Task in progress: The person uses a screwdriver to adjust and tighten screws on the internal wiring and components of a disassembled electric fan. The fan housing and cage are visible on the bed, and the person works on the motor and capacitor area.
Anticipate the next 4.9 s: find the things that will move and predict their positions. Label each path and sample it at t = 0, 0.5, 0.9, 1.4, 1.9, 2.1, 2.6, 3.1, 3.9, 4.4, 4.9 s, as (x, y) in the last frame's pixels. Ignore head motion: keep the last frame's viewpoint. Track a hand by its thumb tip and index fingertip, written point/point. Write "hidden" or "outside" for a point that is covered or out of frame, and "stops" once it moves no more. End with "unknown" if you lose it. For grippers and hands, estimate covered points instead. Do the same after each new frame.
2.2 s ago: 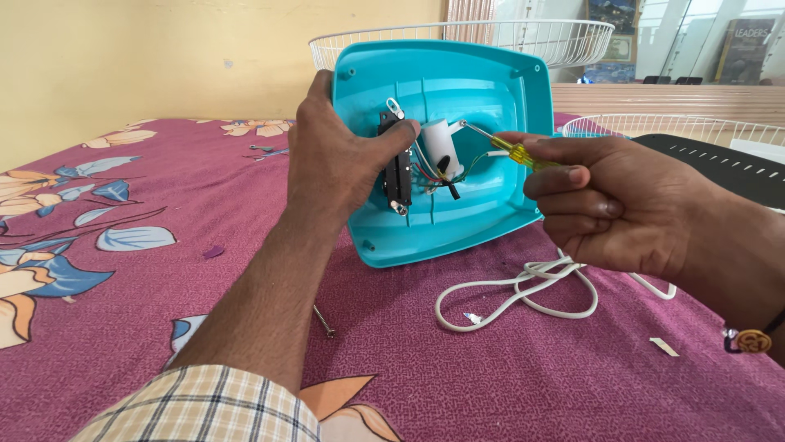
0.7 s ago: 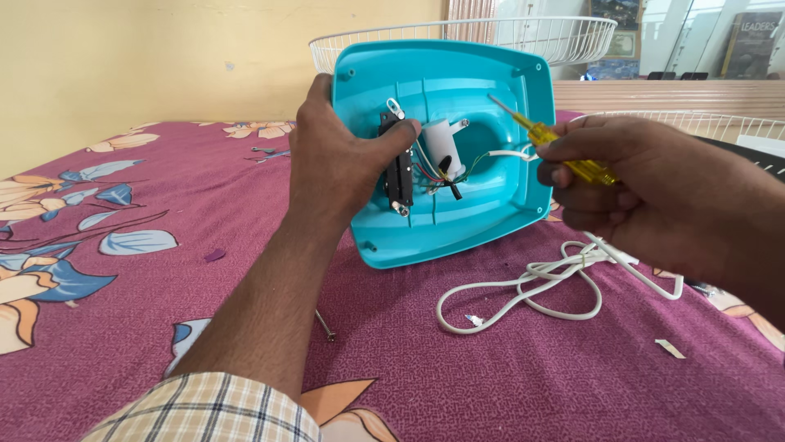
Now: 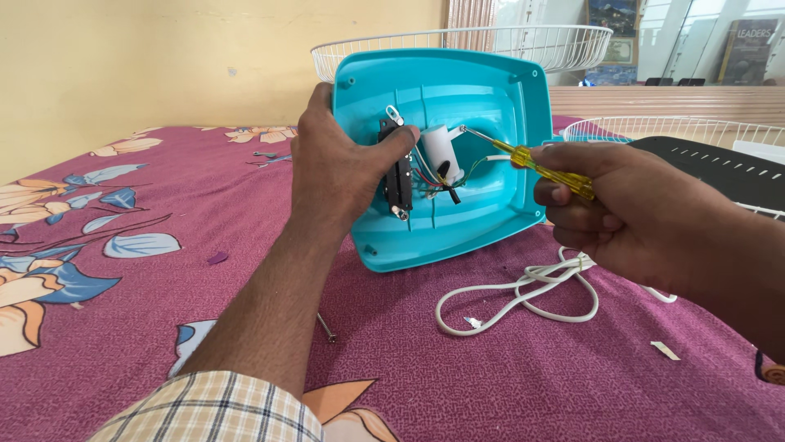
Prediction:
yellow screwdriver: (535, 161) (532, 143) (533, 137) (537, 142) (519, 154) (519, 155) (524, 135) (545, 158) (519, 151) stops
left hand: (415, 135)/(368, 102) (413, 136)/(369, 97) (417, 135)/(371, 100) (418, 135)/(373, 98) (416, 133)/(372, 99) (416, 133)/(371, 99) (419, 135)/(371, 96) (420, 133)/(373, 98) (414, 134)/(367, 101) (416, 131)/(369, 99) (436, 104)/(329, 22)
right hand: (541, 149)/(546, 172) (541, 145)/(533, 155) (541, 154)/(529, 132) (538, 160)/(518, 134) (524, 167)/(517, 165) (530, 169)/(515, 158) (540, 143)/(526, 130) (552, 144)/(533, 153) (530, 155)/(520, 153) stops

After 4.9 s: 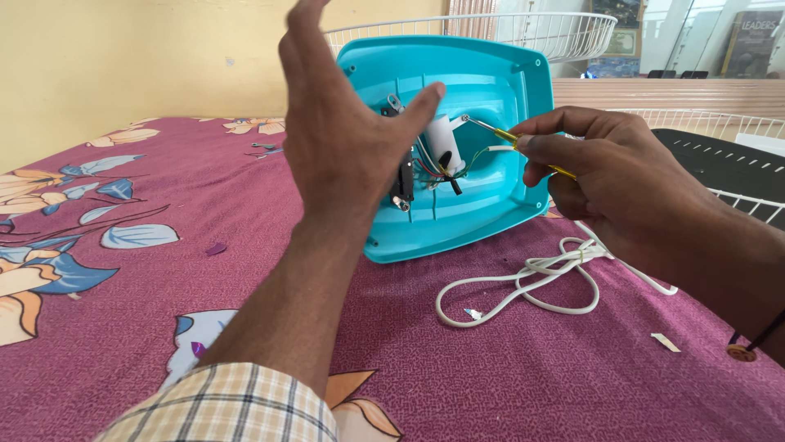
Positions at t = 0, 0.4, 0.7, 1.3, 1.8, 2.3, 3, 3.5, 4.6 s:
yellow screwdriver: (518, 142) (513, 142) (506, 130) (521, 138) (540, 153) (534, 155) (519, 151) (514, 151) (561, 129)
left hand: (437, 95)/(328, 10) (415, 117)/(298, 54) (414, 122)/(361, 103) (419, 123)/(370, 102) (421, 121)/(372, 103) (417, 118)/(365, 107) (416, 119)/(366, 98) (420, 122)/(369, 86) (418, 120)/(370, 94)
right hand: (535, 146)/(520, 146) (525, 136)/(510, 144) (519, 139)/(511, 138) (516, 155)/(507, 137) (544, 147)/(533, 145) (544, 140)/(513, 158) (538, 148)/(497, 156) (532, 144)/(490, 152) (556, 121)/(525, 126)

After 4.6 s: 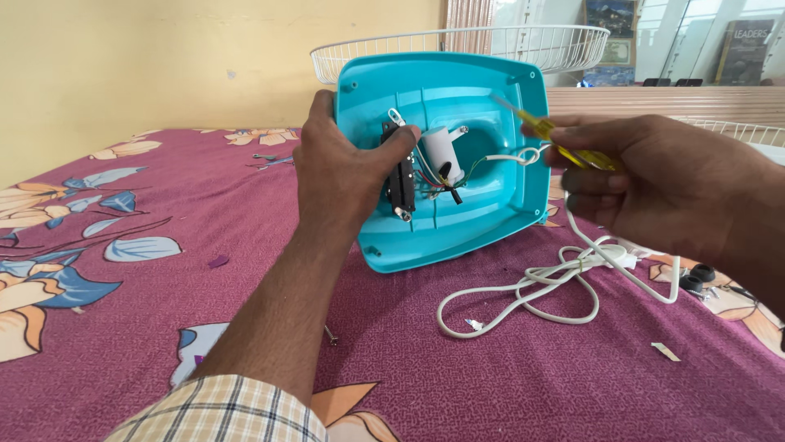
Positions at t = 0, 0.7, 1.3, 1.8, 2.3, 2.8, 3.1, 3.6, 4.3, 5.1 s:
yellow screwdriver: (558, 138) (533, 159) (524, 157) (523, 138) (546, 138) (535, 156) (533, 158) (529, 159) (533, 144) (547, 128)
left hand: (417, 130)/(369, 105) (413, 132)/(366, 108) (415, 131)/(368, 107) (416, 131)/(366, 106) (416, 129)/(367, 104) (414, 131)/(365, 109) (414, 132)/(364, 114) (419, 113)/(319, 70) (421, 132)/(357, 113) (407, 137)/(373, 122)
right hand: (553, 129)/(523, 135) (546, 146)/(506, 166) (553, 152)/(511, 164) (535, 129)/(530, 137) (520, 154)/(520, 135) (550, 141)/(541, 160) (547, 145)/(537, 162) (538, 143)/(540, 167) (529, 159)/(530, 148) (566, 142)/(560, 135)

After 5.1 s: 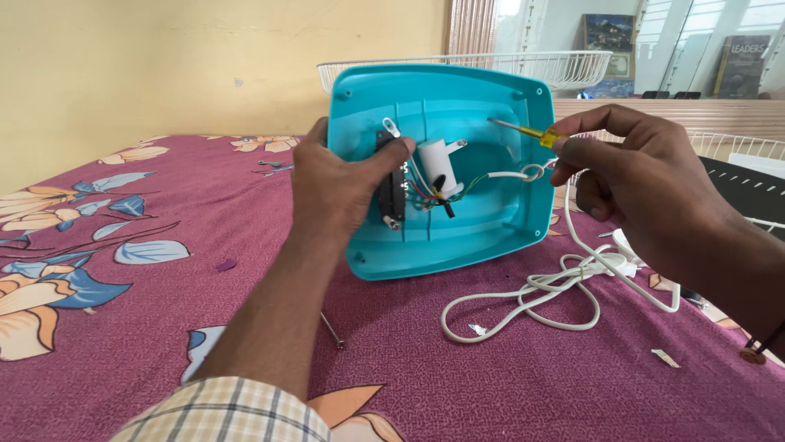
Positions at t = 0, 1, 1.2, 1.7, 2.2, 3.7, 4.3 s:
yellow screwdriver: (548, 139) (528, 158) (530, 156) (557, 142) (561, 146) (544, 152) (560, 147)
left hand: (410, 145)/(377, 131) (415, 148)/(377, 139) (413, 148)/(375, 139) (414, 148)/(376, 139) (417, 133)/(348, 106) (420, 142)/(364, 112) (420, 143)/(364, 115)
right hand: (566, 152)/(560, 145) (546, 160)/(540, 179) (537, 161)/(528, 168) (556, 165)/(548, 138) (579, 135)/(557, 156) (539, 170)/(536, 149) (580, 132)/(563, 155)

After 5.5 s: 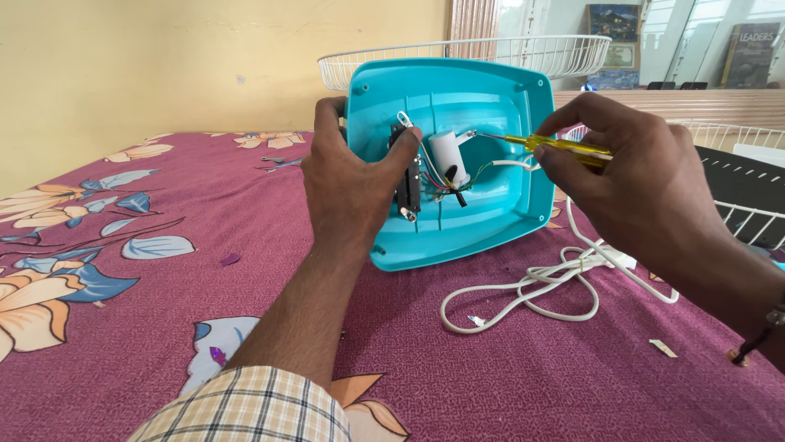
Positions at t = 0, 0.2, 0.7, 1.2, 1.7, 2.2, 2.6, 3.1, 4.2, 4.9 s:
yellow screwdriver: (546, 145) (547, 142) (568, 136) (548, 152) (546, 151) (551, 143) (568, 127) (541, 215) (511, 262) (511, 262)
small metal screw: (471, 134) (471, 134) (471, 134) (471, 134) (471, 134) (471, 134) (471, 134) (471, 134) (471, 134) (500, 130)
right hand: (546, 153)/(546, 136) (546, 161)/(538, 135) (595, 124)/(576, 144) (570, 135)/(542, 164) (564, 139)/(557, 159) (550, 158)/(545, 134) (577, 138)/(569, 118) (563, 224)/(537, 218) (505, 137)/(503, 131) (507, 134)/(508, 135)

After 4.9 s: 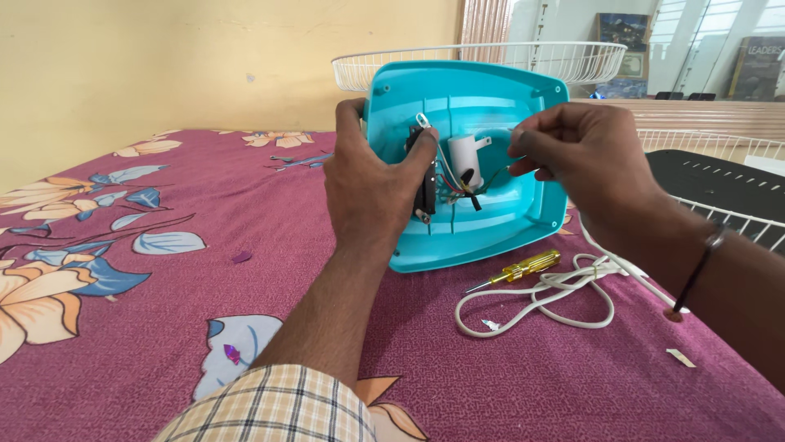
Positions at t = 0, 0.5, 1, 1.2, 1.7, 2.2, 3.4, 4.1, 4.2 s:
small metal screw: (512, 135) (569, 159) (539, 166) (540, 165) (527, 173) (570, 181) (647, 296) hidden hidden
left hand: (435, 132)/(380, 109) (467, 113)/(436, 20) (533, 158)/(525, 125) (534, 163)/(527, 158) (521, 163)/(518, 159) (561, 178)/(549, 164) (509, 220)/(511, 201) (495, 168)/(499, 138) (475, 146)/(474, 105)
right hand: (516, 139)/(517, 141) (599, 146)/(581, 164) (554, 157)/(542, 169) (554, 157)/(544, 172) (539, 178)/(529, 190) (592, 180)/(575, 189) (636, 304)/(643, 298) (584, 236)/(580, 237) (563, 221)/(550, 214)

